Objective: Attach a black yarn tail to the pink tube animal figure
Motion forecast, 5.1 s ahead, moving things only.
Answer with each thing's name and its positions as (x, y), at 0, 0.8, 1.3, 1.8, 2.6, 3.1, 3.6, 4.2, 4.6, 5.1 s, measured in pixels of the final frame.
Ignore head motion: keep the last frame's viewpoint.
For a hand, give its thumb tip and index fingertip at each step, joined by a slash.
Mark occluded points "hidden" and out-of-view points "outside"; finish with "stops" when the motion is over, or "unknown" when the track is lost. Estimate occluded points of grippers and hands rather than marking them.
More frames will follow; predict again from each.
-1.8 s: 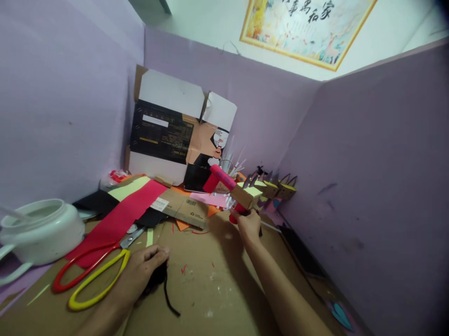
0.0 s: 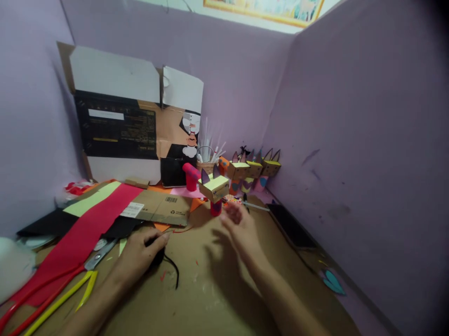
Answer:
pink tube animal figure with cardboard head: (206, 184) (197, 194) (186, 217) (183, 209) (206, 217) (208, 220) (202, 215) stops
black yarn ball: (156, 250) (141, 281) (141, 281) (141, 281) (141, 281) (141, 281) (141, 281) (141, 281) (181, 282) (197, 279)
left hand: (174, 236)/(163, 252) (200, 247)/(190, 214) (171, 286)/(193, 245) (142, 275)/(174, 247) (184, 242)/(182, 230) (181, 237)/(177, 236) unknown
right hand: (219, 215)/(223, 204) (204, 210)/(225, 192) (247, 194)/(245, 176) (234, 207)/(235, 193) (221, 233)/(226, 224) (221, 234)/(226, 227) (215, 232)/(218, 224) (229, 247)/(235, 221) (212, 299)/(208, 260) (211, 281)/(209, 258)

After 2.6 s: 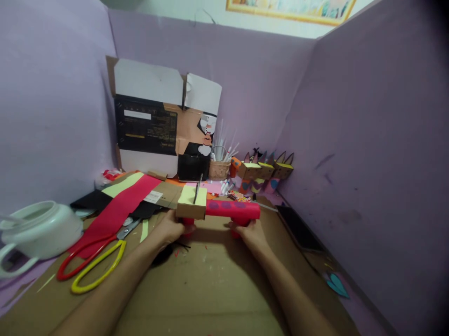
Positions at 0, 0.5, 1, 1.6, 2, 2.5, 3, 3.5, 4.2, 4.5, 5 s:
black yarn ball: (163, 255) (163, 255) (163, 255) (163, 255) (194, 255) (207, 254) (203, 259) (208, 265) (195, 265) (202, 258) (196, 263)
right hand: (229, 223)/(234, 217) (229, 224)/(234, 219) (224, 222)/(227, 216) (236, 235)/(243, 215) (219, 271)/(216, 243) (218, 259)/(217, 243) (213, 268)/(208, 264) (222, 249)/(221, 253) (231, 241)/(238, 259) (218, 253)/(220, 262) (212, 258)/(214, 270)

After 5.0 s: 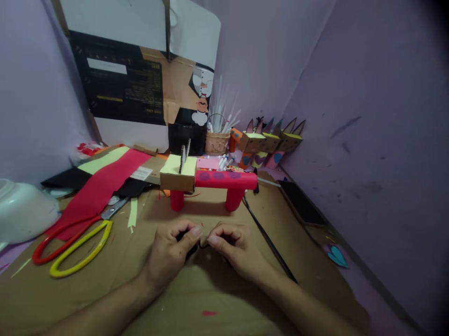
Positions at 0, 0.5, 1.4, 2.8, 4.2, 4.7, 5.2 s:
black yarn ball: (188, 245) (190, 239) (194, 247) (168, 237) (122, 232) (134, 234) (137, 242)
left hand: (203, 228)/(198, 248) (211, 234)/(213, 231) (203, 226)/(200, 235) (185, 208)/(184, 220) (148, 199)/(150, 210) (161, 204)/(162, 214) (172, 214)/(173, 222)
right hand: (207, 238)/(210, 250) (211, 232)/(215, 242) (239, 205)/(245, 233) (207, 267)/(187, 240) (272, 285)/(260, 260) (171, 266)/(174, 261) (222, 250)/(219, 256)

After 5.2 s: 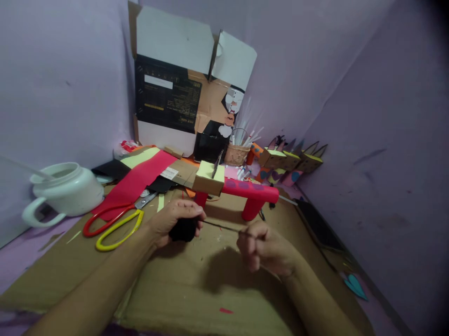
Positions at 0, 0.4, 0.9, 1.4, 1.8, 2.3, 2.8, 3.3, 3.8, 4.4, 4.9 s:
black yarn ball: (183, 229) (190, 244) (195, 265) (194, 257) (188, 249) stops
left hand: (206, 211)/(203, 219) (213, 230)/(206, 242) (228, 250)/(219, 256) (221, 238)/(213, 247) (216, 225)/(215, 227) (218, 222)/(218, 227) (223, 233)/(222, 243) (221, 231)/(220, 238) (220, 231)/(221, 236) (218, 229)/(223, 231) (219, 229)/(224, 233)
right hand: (255, 248)/(248, 255) (273, 213)/(269, 210) (237, 222)/(232, 220) (237, 217)/(232, 217) (237, 216)/(232, 215) (238, 216)/(232, 214) (229, 217)/(223, 217) (223, 227)/(218, 232) (223, 229)/(225, 241) (234, 228)/(235, 237) (233, 226)/(233, 236)

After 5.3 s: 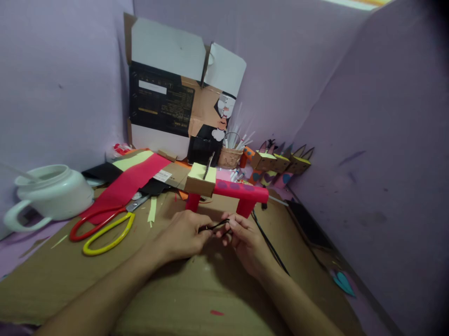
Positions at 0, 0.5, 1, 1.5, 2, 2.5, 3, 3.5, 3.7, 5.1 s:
left hand: (210, 233)/(215, 238) (207, 221)/(204, 229) (205, 215)/(200, 224) (204, 213)/(202, 221) (206, 214)/(212, 218) (212, 232)/(216, 242) (213, 239)/(211, 246) (215, 232)/(213, 237) (214, 227)/(213, 233) unknown
right hand: (228, 220)/(224, 220) (220, 228)/(222, 236) (218, 228)/(219, 236) (217, 237)/(217, 244) (234, 223)/(233, 229) (239, 216)/(238, 221) (218, 224)/(215, 231) (211, 236)/(206, 237) (213, 236)/(208, 240) (237, 217)/(237, 221)

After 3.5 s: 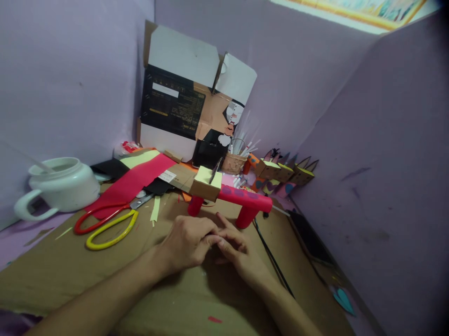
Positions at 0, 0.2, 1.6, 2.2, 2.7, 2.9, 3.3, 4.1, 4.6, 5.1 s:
right hand: (215, 240)/(208, 241) (216, 240)/(211, 243) (242, 223)/(241, 227) (229, 226)/(225, 232) (221, 230)/(218, 236) (218, 234)/(214, 241) (226, 233)/(223, 241) (242, 222)/(240, 226) (223, 231)/(220, 239) (222, 237)/(220, 245)

